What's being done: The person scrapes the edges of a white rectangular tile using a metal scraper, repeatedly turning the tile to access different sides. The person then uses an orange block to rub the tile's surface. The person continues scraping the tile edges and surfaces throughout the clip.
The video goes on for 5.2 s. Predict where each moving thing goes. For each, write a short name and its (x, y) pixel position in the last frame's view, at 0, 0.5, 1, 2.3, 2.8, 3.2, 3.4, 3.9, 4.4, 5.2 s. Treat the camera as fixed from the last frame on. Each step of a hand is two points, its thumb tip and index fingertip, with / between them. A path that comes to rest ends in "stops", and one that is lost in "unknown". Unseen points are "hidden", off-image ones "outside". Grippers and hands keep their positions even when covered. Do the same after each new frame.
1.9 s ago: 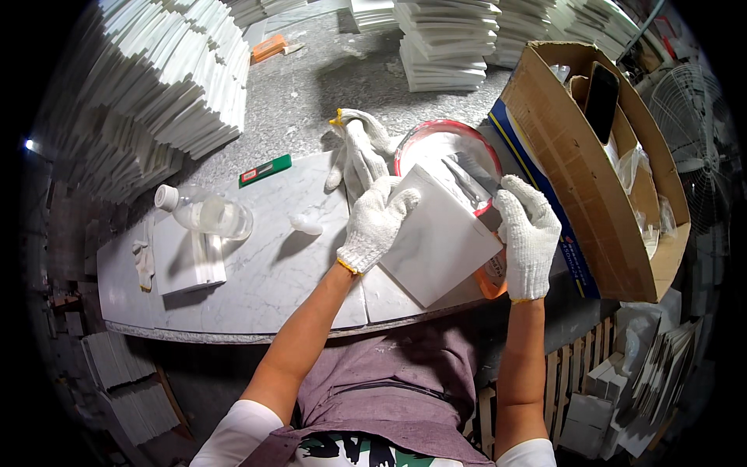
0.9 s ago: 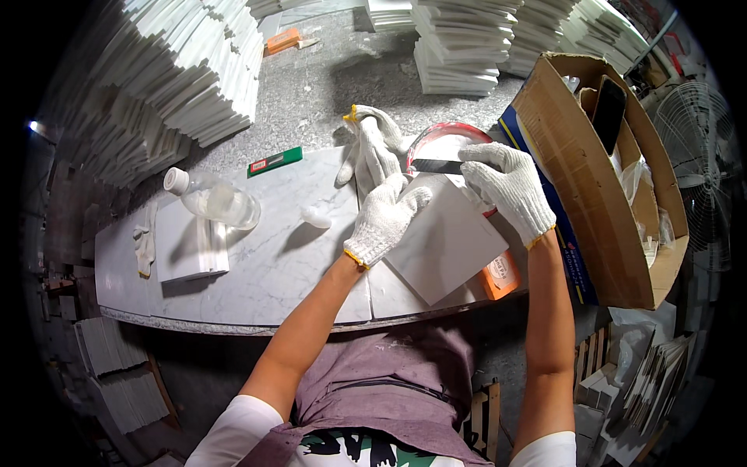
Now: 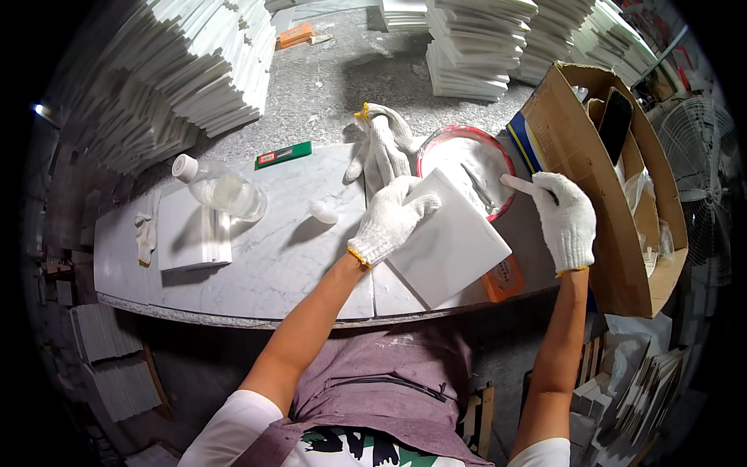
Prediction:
white marble tile: (445, 238) (436, 257) (453, 244) (424, 276) (425, 276) (425, 277) (425, 276) (425, 276) (424, 280) (421, 285)
small white squeeze bottle: (323, 211) (323, 211) hidden (454, 242) (449, 240) (447, 238) (447, 238) (447, 239) (450, 239) (456, 252)
left hand: (434, 202)/(426, 191) (424, 216)/(421, 206) (414, 233)/(404, 204) (411, 245)/(395, 230) stops
right hand: (541, 189)/(540, 181) (437, 208)/(444, 157) (327, 202)/(346, 194) (467, 251)/(466, 221) (461, 244)/(458, 219) (458, 241)/(456, 219) (456, 239)/(456, 217) (458, 241)/(458, 218) (459, 242)/(459, 222) (461, 250)/(461, 229)

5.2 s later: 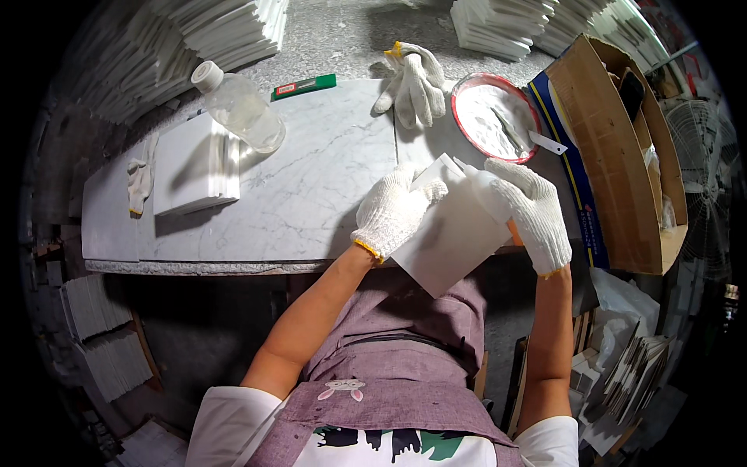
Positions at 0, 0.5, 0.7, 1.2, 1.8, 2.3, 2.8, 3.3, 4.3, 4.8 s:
white marble tile: (447, 225) (446, 226) (447, 227) (447, 226) (440, 238) (443, 215) (438, 224) (464, 176) (464, 182) (468, 181)
metal scraper blade: (547, 142) (547, 142) (547, 142) (547, 142) (547, 142) (547, 142) (548, 142) (548, 142) (496, 150) (510, 133)
small white squeeze bottle: (488, 190) (487, 191) (488, 192) (490, 194) hidden hidden (314, 163) stops
left hand: (437, 189)/(422, 178) (438, 189)/(423, 180) (440, 186)/(424, 183) (438, 187)/(422, 183) (424, 197)/(416, 190) (419, 189)/(409, 173) (427, 187)/(417, 181) (448, 142)/(436, 126) (441, 162)/(421, 134) (444, 163)/(426, 135)
right hand: (497, 186)/(492, 168) (496, 187)/(494, 169) (497, 189)/(495, 169) (499, 192)/(496, 171) (418, 174)/(409, 157) (304, 156)/(309, 149) (533, 137)/(565, 107) (566, 149)/(566, 140) (521, 164)/(518, 156) (547, 157)/(542, 146)

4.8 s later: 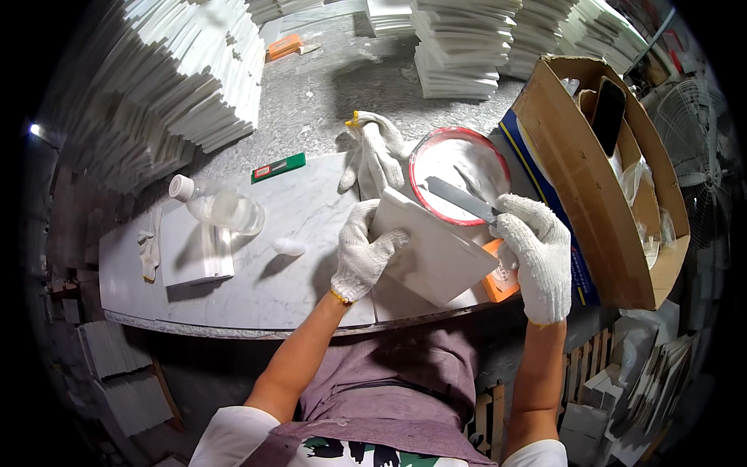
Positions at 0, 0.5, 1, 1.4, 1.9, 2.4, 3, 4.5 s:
metal scraper blade: (461, 200) (448, 199) (451, 196) (437, 202) (437, 204) (442, 204) (444, 209) (403, 188)
right hand: (502, 220)/(501, 204) (491, 217)/(492, 199) (492, 214)/(492, 196) (476, 220)/(478, 204) (477, 224)/(479, 207) (479, 226)/(482, 206) (482, 231)/(486, 212) (449, 186)/(443, 184)

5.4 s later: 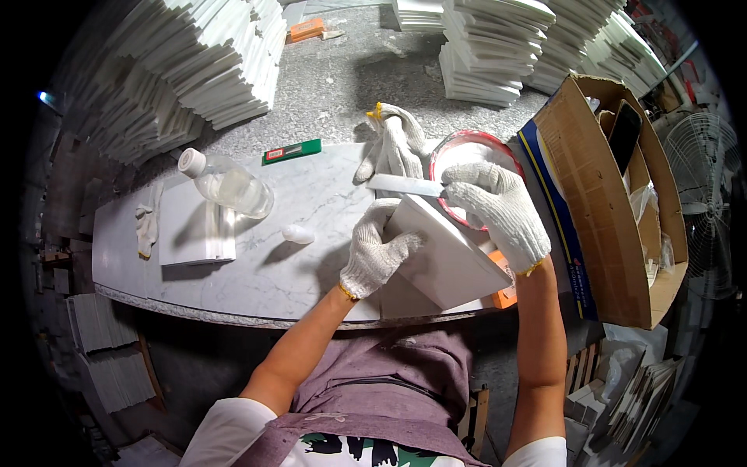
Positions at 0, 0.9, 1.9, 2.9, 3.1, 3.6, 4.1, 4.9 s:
white marble tile: (445, 253) (449, 249) (457, 239) (449, 249) stops
small white squeeze bottle: (299, 235) (299, 235) (300, 240) (478, 216) (474, 215) (469, 213) stops
right hand: (455, 190)/(451, 187) (537, 206)/(547, 184) (310, 247)/(312, 217) (495, 218)/(490, 184) (491, 217)/(485, 185) (485, 217)/(478, 185) stops

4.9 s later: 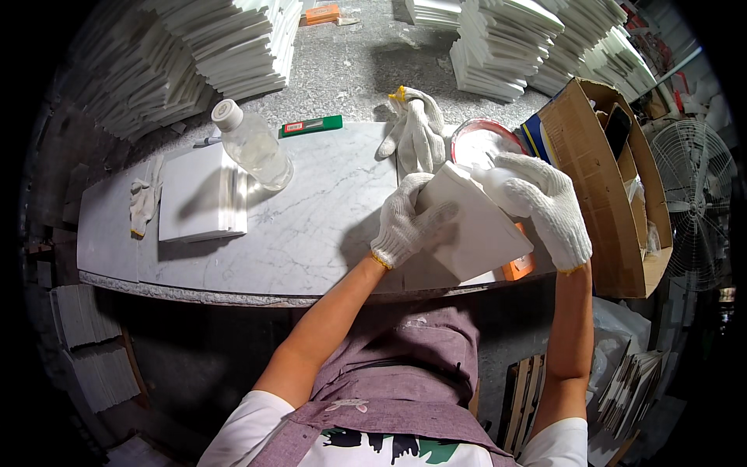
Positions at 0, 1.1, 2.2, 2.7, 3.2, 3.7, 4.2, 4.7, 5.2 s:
white marble tile: (469, 222) (468, 223) (471, 220) (478, 223) (462, 223) (448, 263) (434, 252) (420, 231) (407, 267)
small white squeeze bottle: (500, 183) (501, 189) (292, 233) (296, 228) stops
left hand: (453, 208)/(437, 182) (452, 210)/(435, 182) (456, 201)/(437, 175) (451, 200)/(432, 173) (448, 205)/(432, 180) (417, 244)/(381, 204) (418, 269)/(415, 251) (407, 245)/(396, 229) (387, 266)/(387, 253)
right hand: (512, 187)/(503, 163) (515, 194)/(503, 168) (295, 235)/(294, 227) (297, 241)/(295, 211) (489, 238)/(499, 223) (496, 278)/(488, 276) (478, 270)/(468, 265) (533, 219)/(548, 201) (510, 188)/(514, 187)

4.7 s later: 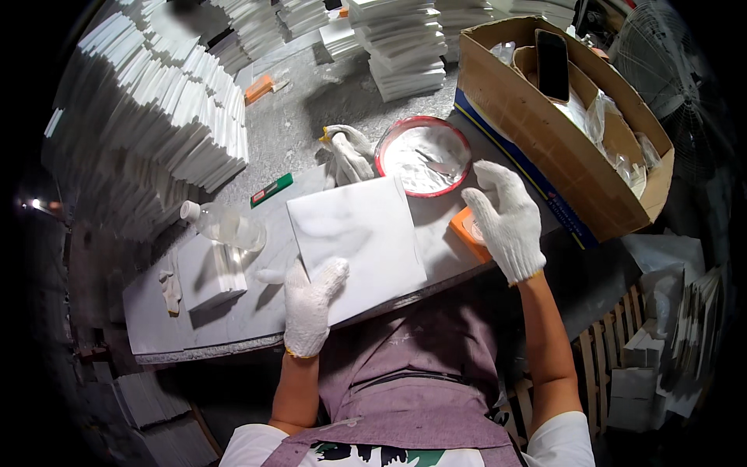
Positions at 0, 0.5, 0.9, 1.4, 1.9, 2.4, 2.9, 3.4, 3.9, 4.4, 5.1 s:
white marble tile: (356, 248) (378, 282) (388, 275) (389, 268) (426, 262) (432, 250) (431, 259) (419, 259) stops
metal scraper blade: hidden (438, 167) (445, 163) (487, 214) (479, 256) (464, 277) (500, 256) (462, 257) (453, 266) (451, 266) (457, 264)
left hand: (337, 263)/(331, 253) (351, 286)/(355, 275) (368, 275)/(369, 272) (369, 265)/(347, 244) (413, 252)/(397, 217) (476, 287)/(470, 298) (452, 301)/(455, 260) (426, 313)/(433, 254) (433, 308)/(427, 246) stops
right hand: (469, 194)/(482, 169) (450, 173)/(456, 169) (483, 181)/(481, 173) (506, 235)/(501, 232) (506, 268)/(503, 262) (490, 296)/(489, 282) (519, 272)/(518, 257) (489, 269)/(483, 255) (481, 270)/(473, 258) (483, 273)/(469, 260) (485, 282)/(473, 264)

